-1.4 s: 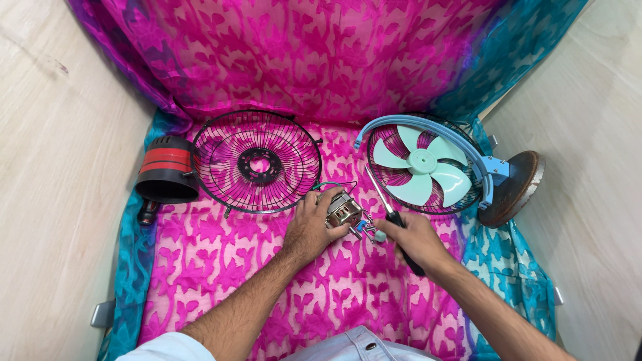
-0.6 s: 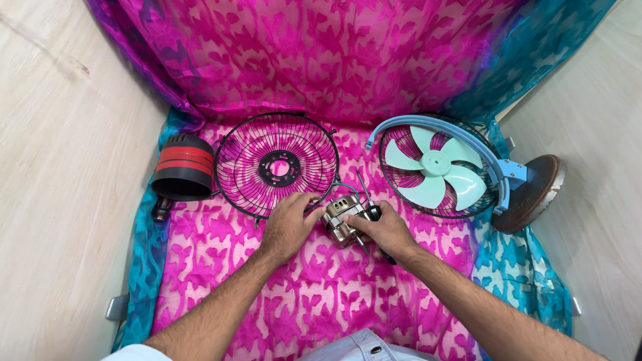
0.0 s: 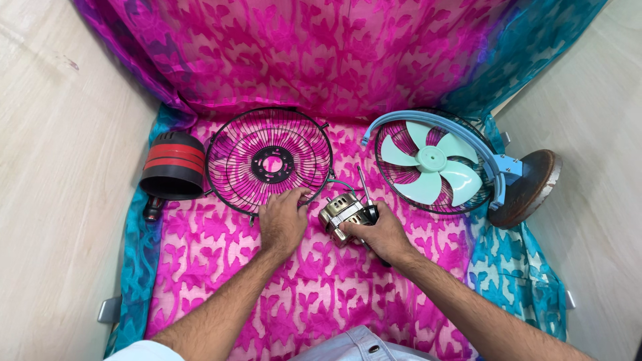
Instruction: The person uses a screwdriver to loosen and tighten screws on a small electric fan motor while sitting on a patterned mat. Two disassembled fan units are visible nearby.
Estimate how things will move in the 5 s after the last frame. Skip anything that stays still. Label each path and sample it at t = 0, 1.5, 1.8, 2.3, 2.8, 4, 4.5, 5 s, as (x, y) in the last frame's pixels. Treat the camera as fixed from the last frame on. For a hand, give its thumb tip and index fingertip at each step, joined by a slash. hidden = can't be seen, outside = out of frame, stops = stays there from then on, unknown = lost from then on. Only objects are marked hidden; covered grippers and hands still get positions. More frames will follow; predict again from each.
small metal fan motor: (344, 216) (358, 218) (361, 221) (365, 221) (359, 207) (358, 216) stops
black-handled screwdriver: (371, 212) (385, 219) (388, 222) (392, 220) (393, 209) stops
left hand: (307, 209)/(306, 192) (341, 182)/(337, 154) (364, 229)/(365, 199) (360, 247)/(360, 197) (369, 231)/(358, 181) (360, 240)/(358, 195) (363, 239)/(360, 193) (362, 239)/(366, 192)
right hand: (343, 227)/(365, 213) (356, 232)/(376, 219) (367, 225)/(374, 220) (372, 218)/(379, 218) (378, 207)/(381, 205) (375, 208)/(377, 208) stops

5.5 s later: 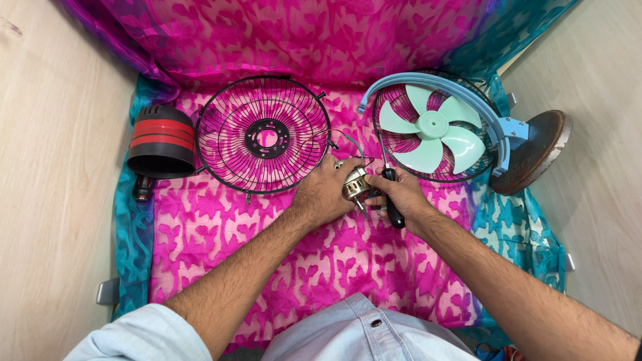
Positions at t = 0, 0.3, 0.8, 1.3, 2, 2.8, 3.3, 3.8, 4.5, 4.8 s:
small metal fan motor: (354, 182) (356, 182) (354, 182) (354, 181) (356, 180) (361, 184) (363, 183) (353, 173) (346, 171) (339, 171)
black-handled screwdriver: (389, 178) (390, 172) (382, 170) (382, 170) (395, 186) (385, 177) (386, 164) (403, 165) (392, 182) (391, 198)
left hand: (356, 206)/(360, 161) (362, 206)/(362, 162) (359, 207)/(360, 157) (361, 208)/(361, 163) (357, 207)/(362, 161) (363, 176)/(363, 164) (370, 159)/(367, 157) (366, 186)/(350, 151) (352, 195)/(330, 152) (349, 180)/(328, 146)
right hand: (369, 177)/(377, 176) (367, 177)/(379, 169) (367, 179)/(374, 170) (366, 180)/(373, 168) (380, 197)/(388, 189) (371, 182)/(375, 180) (371, 165)/(370, 163) (382, 170)/(391, 164) (382, 188)/(386, 178) (385, 205)/(381, 196)

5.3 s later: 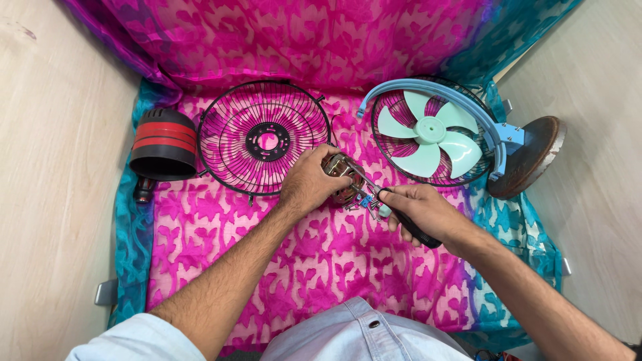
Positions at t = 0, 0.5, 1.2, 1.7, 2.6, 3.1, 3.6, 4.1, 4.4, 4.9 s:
right hand: (384, 194)/(385, 216) (397, 191)/(369, 205) (394, 192)/(371, 198) (386, 188)/(369, 206) (385, 188)/(363, 211) (387, 190)/(370, 219) (393, 192)/(378, 222) (378, 195)/(377, 215) (385, 192)/(380, 216) (391, 191)/(374, 217)

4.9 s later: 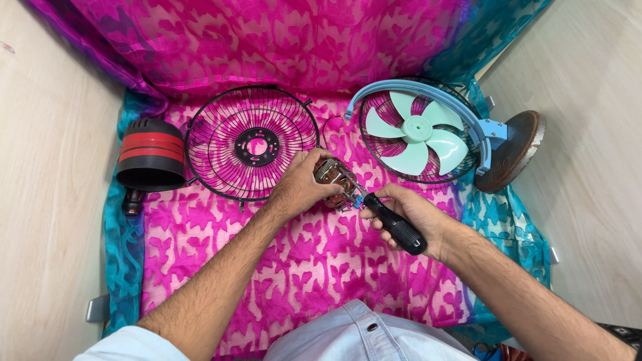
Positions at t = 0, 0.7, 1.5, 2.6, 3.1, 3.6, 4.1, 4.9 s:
right hand: (379, 190)/(364, 217) (373, 193)/(366, 218) (368, 195)/(366, 213) (368, 193)/(365, 212) (366, 197)/(366, 215) (363, 197)/(363, 215) (366, 193)/(362, 208) (367, 199)/(368, 217)

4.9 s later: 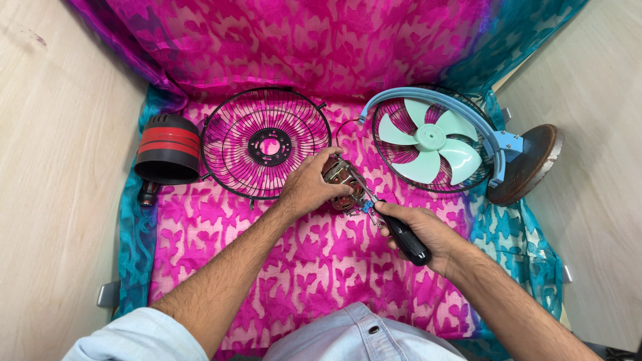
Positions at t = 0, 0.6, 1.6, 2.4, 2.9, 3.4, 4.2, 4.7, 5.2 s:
right hand: (381, 205)/(381, 223) (382, 205)/(382, 222) (380, 205)/(381, 223) (389, 202)/(379, 225) (390, 202)/(380, 222) (392, 197)/(382, 212) (390, 198)/(382, 222) (382, 204)/(385, 222) (382, 208)/(383, 223)

